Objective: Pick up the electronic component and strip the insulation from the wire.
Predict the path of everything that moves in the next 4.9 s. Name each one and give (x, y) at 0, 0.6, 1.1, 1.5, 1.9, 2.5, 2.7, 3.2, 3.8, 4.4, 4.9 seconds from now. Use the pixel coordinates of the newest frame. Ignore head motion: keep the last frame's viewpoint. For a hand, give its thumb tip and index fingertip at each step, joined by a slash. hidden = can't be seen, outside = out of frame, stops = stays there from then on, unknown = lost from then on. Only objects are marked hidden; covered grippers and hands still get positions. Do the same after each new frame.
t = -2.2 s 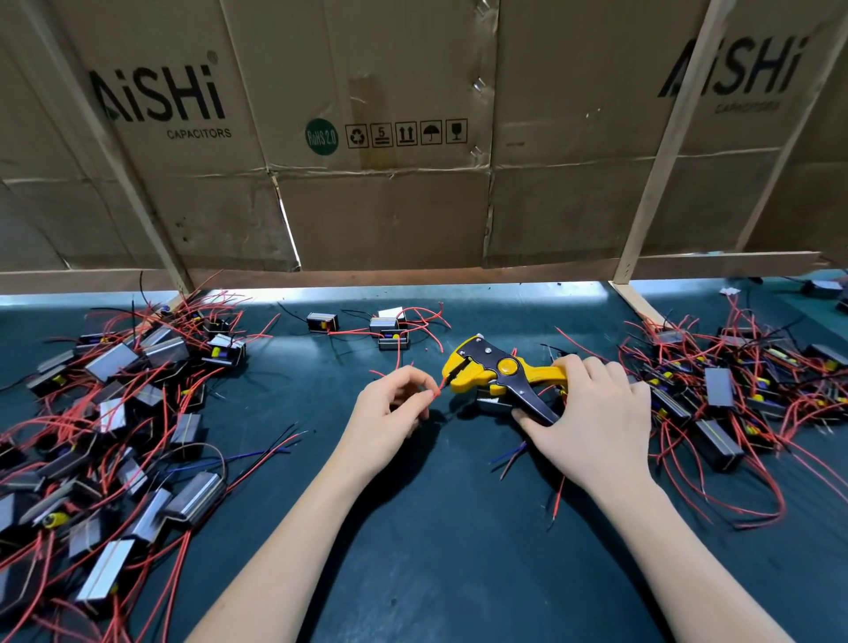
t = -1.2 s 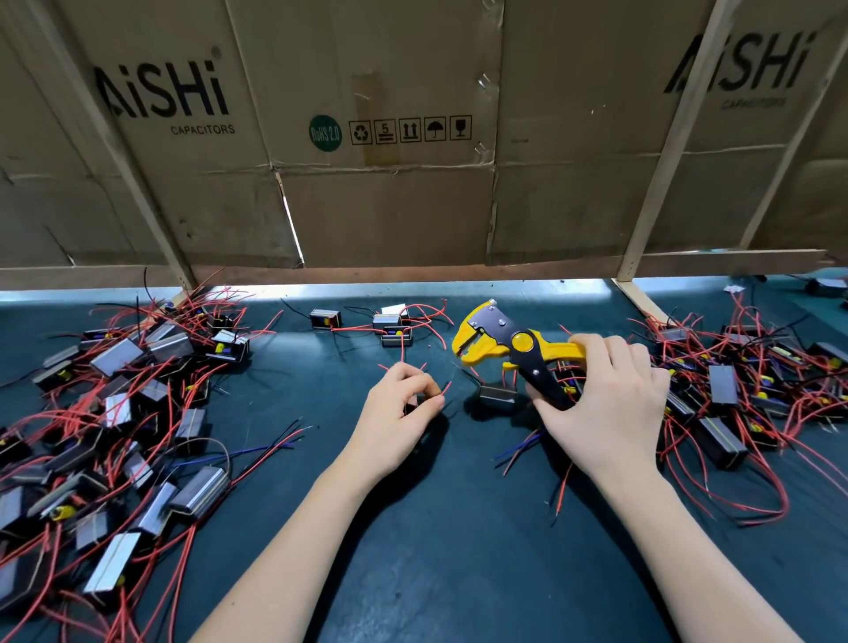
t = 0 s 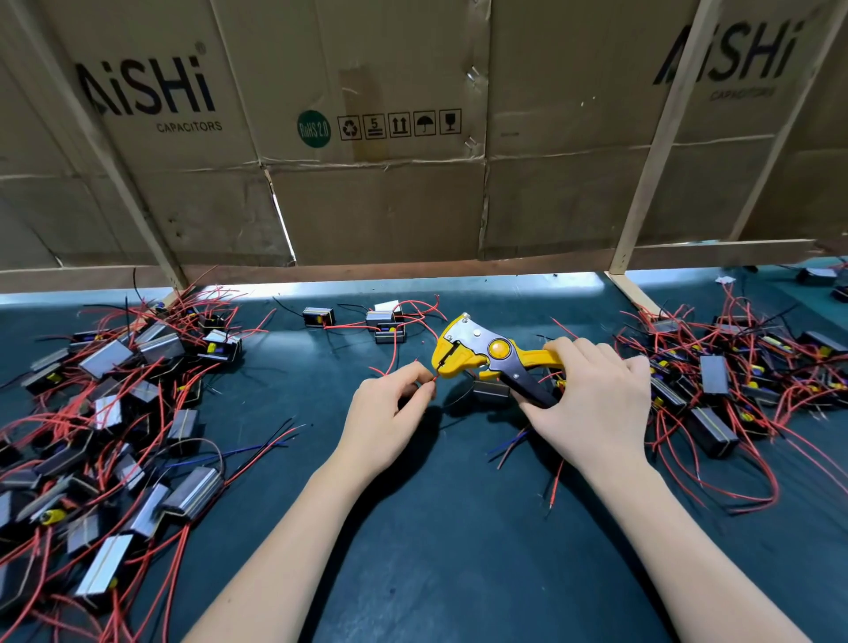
yellow and black wire stripper: (498, 351) (500, 351) (506, 343) (524, 332) (511, 330) (504, 340) (496, 342) (490, 350) (563, 320) (525, 342) (511, 349)
black and silver wired component: hidden hidden hidden (442, 436) (486, 431) (486, 431) (486, 431) (492, 412) (514, 401) stops
black wired component with yellow part: hidden hidden hidden hidden hidden hidden (319, 391) (368, 403) (383, 415) (402, 419) (403, 423)
left hand: (428, 384)/(427, 397) (429, 385)/(429, 399) (451, 399)/(434, 383) (448, 386)/(427, 378) (334, 346)/(335, 318) (247, 366)/(249, 362) (302, 358)/(310, 344) (330, 340)/(332, 300) (351, 377)/(374, 379) (420, 387)/(420, 391) (416, 382)/(418, 392)
right hand: (522, 383)/(556, 363) (525, 391)/(557, 367) (525, 381)/(566, 345) (534, 372)/(580, 338) (505, 374)/(549, 339) (508, 384)/(548, 349) (497, 385)/(537, 351) (487, 386)/(531, 360) (558, 359)/(614, 335) (537, 387)/(583, 357) (523, 397)/(567, 365)

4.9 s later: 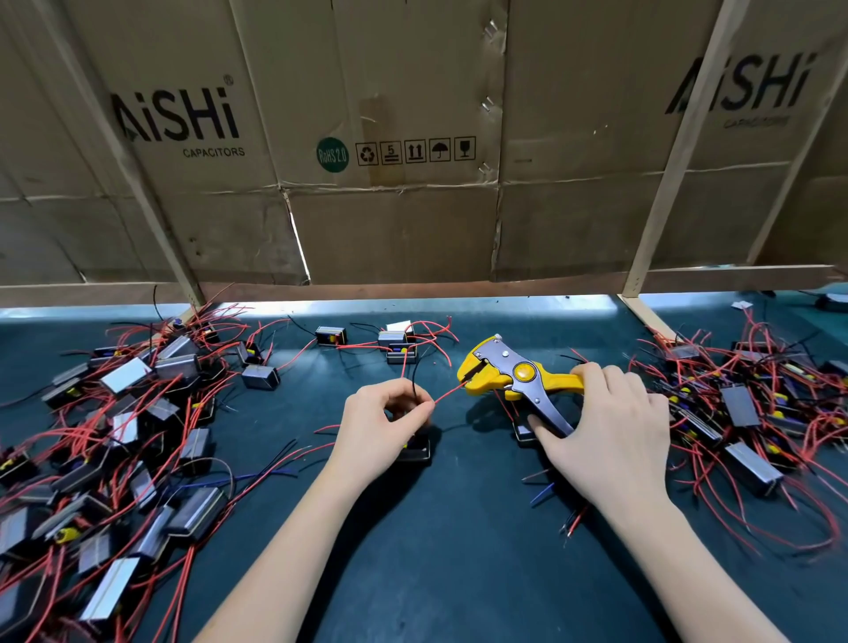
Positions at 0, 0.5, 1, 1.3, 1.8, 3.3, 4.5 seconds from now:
yellow and black wire stripper: (523, 374) (522, 373) (537, 364) (517, 371) (515, 375) (585, 331) (563, 341)
left hand: (428, 406)/(429, 416) (430, 409)/(431, 419) (437, 393)/(437, 431) (441, 403)/(431, 446) (441, 407)/(429, 448) (231, 425)/(192, 402) (432, 465)/(449, 458)
right hand: (536, 423)/(582, 391) (544, 420)/(582, 402) (548, 401)/(595, 374) (528, 409)/(572, 376) (527, 409)/(567, 398) (575, 370)/(631, 341) (564, 376)/(613, 345)

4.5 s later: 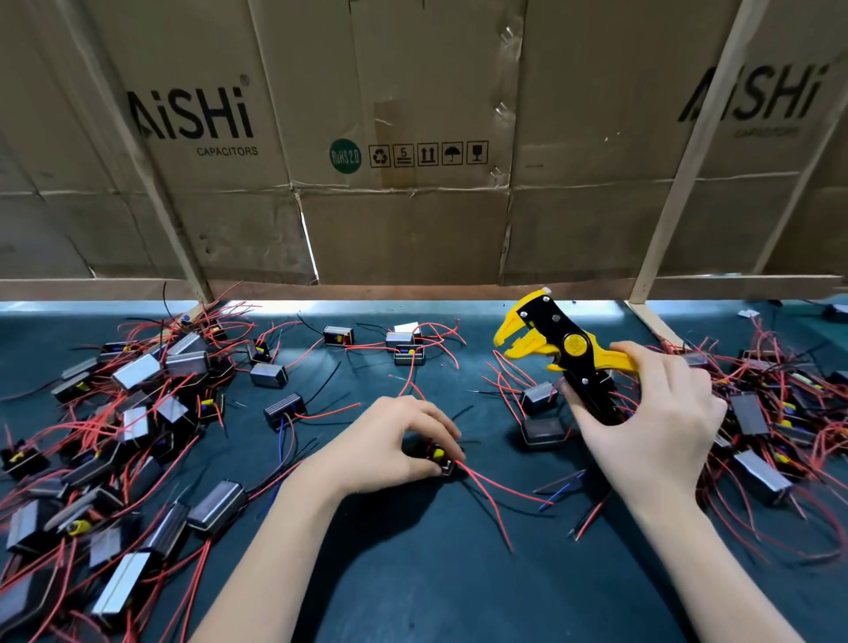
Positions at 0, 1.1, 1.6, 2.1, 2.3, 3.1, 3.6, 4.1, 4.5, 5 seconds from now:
yellow and black wire stripper: (574, 346) (533, 378) (528, 383) (531, 378) (549, 368) (547, 370) (527, 380) (520, 384) stops
black wired component with yellow part: (435, 457) (439, 474) (440, 476) (438, 474) (434, 470) (434, 470) (437, 468) hidden hidden hidden
left hand: (442, 466)/(458, 459) (465, 419)/(451, 446) (466, 421)/(451, 446) (464, 423)/(451, 421) (458, 427)/(403, 358) (390, 346)/(365, 397) (455, 407)/(461, 418) (449, 413)/(454, 431) stops
right hand: (574, 381)/(624, 351) (551, 419)/(586, 378) (548, 424)/(578, 391) (544, 413)/(583, 397) (559, 410)/(603, 381) (558, 415)/(597, 381) (539, 415)/(576, 382) (542, 420)/(569, 383) (542, 417)/(573, 394) (544, 423)/(574, 408)

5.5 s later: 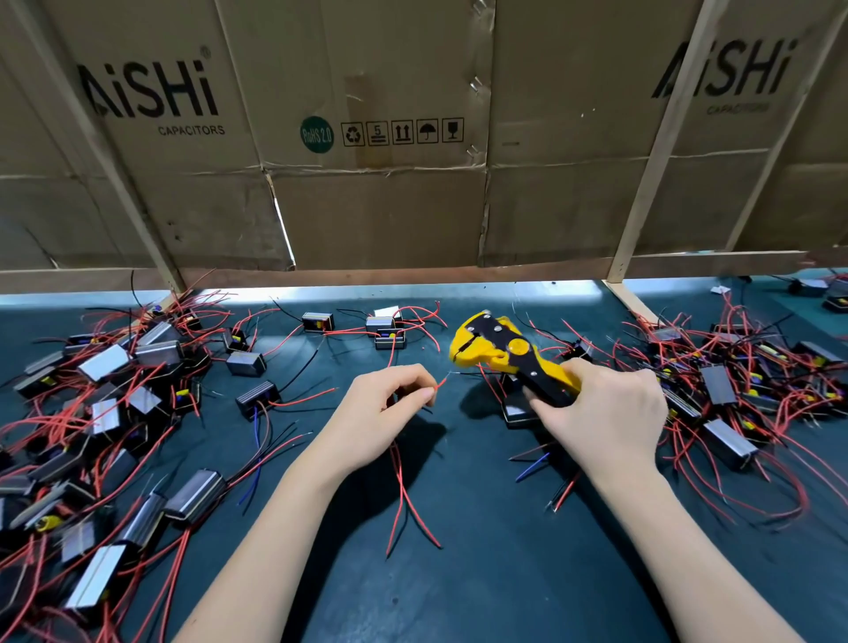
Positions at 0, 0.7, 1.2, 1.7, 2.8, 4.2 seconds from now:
yellow and black wire stripper: (517, 351) (569, 323) (568, 317) (542, 332) (513, 352) (534, 344)
black wired component with yellow part: hidden (515, 386) (551, 387) hidden hidden hidden
black component with red and blue wires: (257, 398) (257, 398) (281, 388) (298, 388) hidden (439, 445)
left hand: (428, 391)/(432, 406) (482, 418)/(452, 356) (290, 393)/(296, 387) (303, 386)/(299, 377) (427, 389)/(433, 394) (473, 472)/(477, 463)
right hand: (533, 401)/(566, 391) (566, 364)/(616, 334) (564, 358)/(609, 327) (550, 371)/(589, 335) (525, 399)/(555, 358) (543, 385)/(580, 348)

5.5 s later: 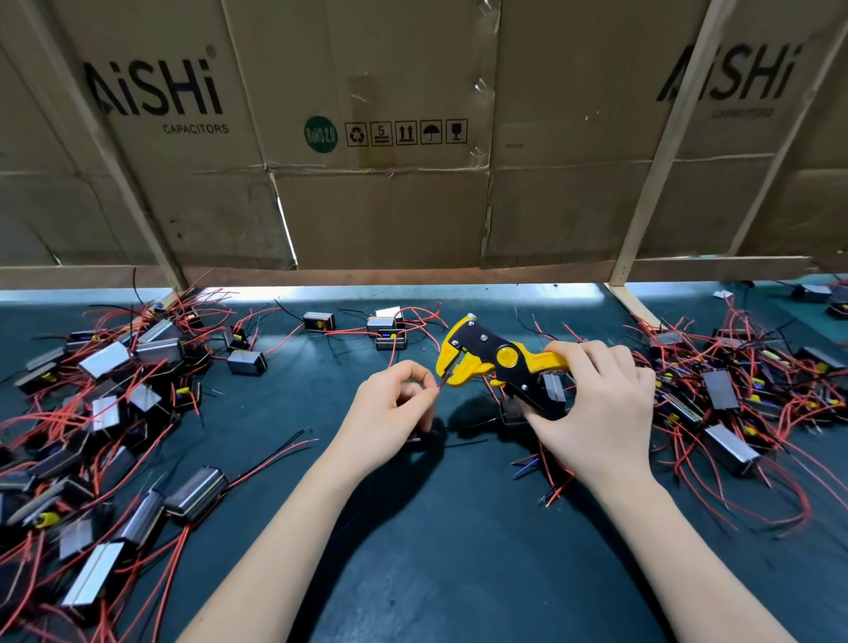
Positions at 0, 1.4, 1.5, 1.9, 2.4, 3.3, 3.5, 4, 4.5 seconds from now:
yellow and black wire stripper: (506, 359) (528, 354) (539, 346) (601, 316) (627, 301) (585, 315) (579, 318) (567, 322) (565, 322)
black component with red and blue wires: (421, 431) (404, 421) (397, 421) (580, 368) hidden hidden hidden hidden hidden
gray and black wired component: (246, 362) (246, 362) (246, 362) (246, 362) (251, 364) (372, 437) (382, 455) (409, 457) (414, 488)
silver component with red and blue wires: (237, 339) (237, 339) (237, 339) (237, 339) (237, 339) (337, 381) (363, 388) (427, 393) (431, 391)
left hand: (430, 389)/(431, 399) (431, 439)/(410, 403) (413, 437)/(391, 414) (454, 410)/(447, 357) (274, 383)/(250, 340) (372, 416)/(353, 392) (386, 434)/(376, 401) (410, 415)/(421, 397) (394, 377)/(408, 363)
right hand: (521, 395)/(551, 356) (539, 390)/(577, 358) (544, 384)/(584, 352) (584, 357)/(636, 328) (585, 335)/(623, 325) (559, 349)/(616, 321) (557, 350)/(605, 320) (551, 354)/(596, 326) (550, 355)/(592, 329)

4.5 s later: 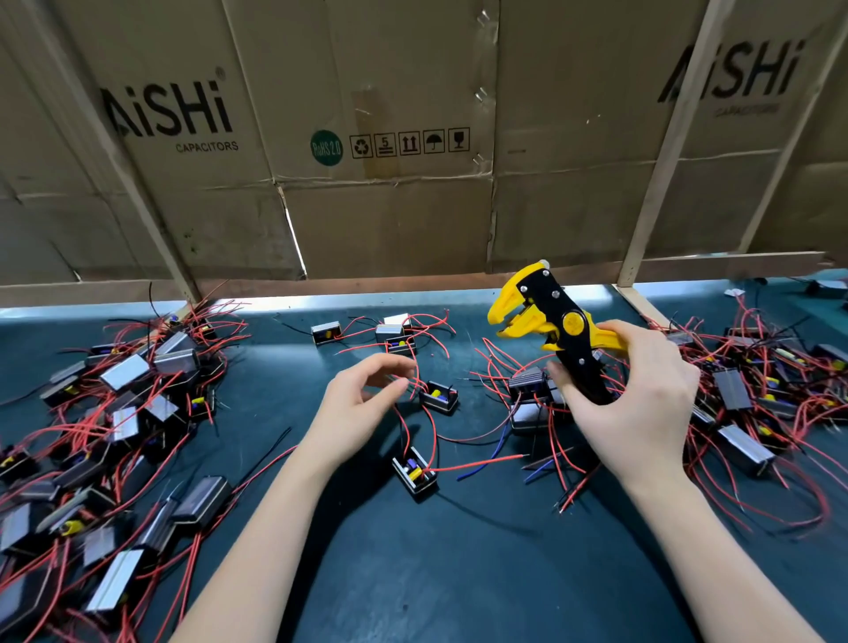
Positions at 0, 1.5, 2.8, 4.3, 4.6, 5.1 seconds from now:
yellow and black wire stripper: (571, 325) (523, 364) (513, 368) (515, 366) (524, 356) (610, 312)
silver component with red and blue wires: (439, 396) (457, 402) (451, 416) (448, 409) (448, 413) (525, 380)
left hand: (402, 383)/(416, 369) (453, 405)/(449, 391) (450, 414)/(437, 400) (446, 409)/(448, 394) (449, 414)/(443, 392) (460, 370)/(489, 354)
right hand: (557, 358)/(599, 331) (545, 405)/(571, 369) (544, 390)/(564, 376) (541, 403)/(563, 383) (542, 391)/(571, 352) (586, 348)/(635, 328)

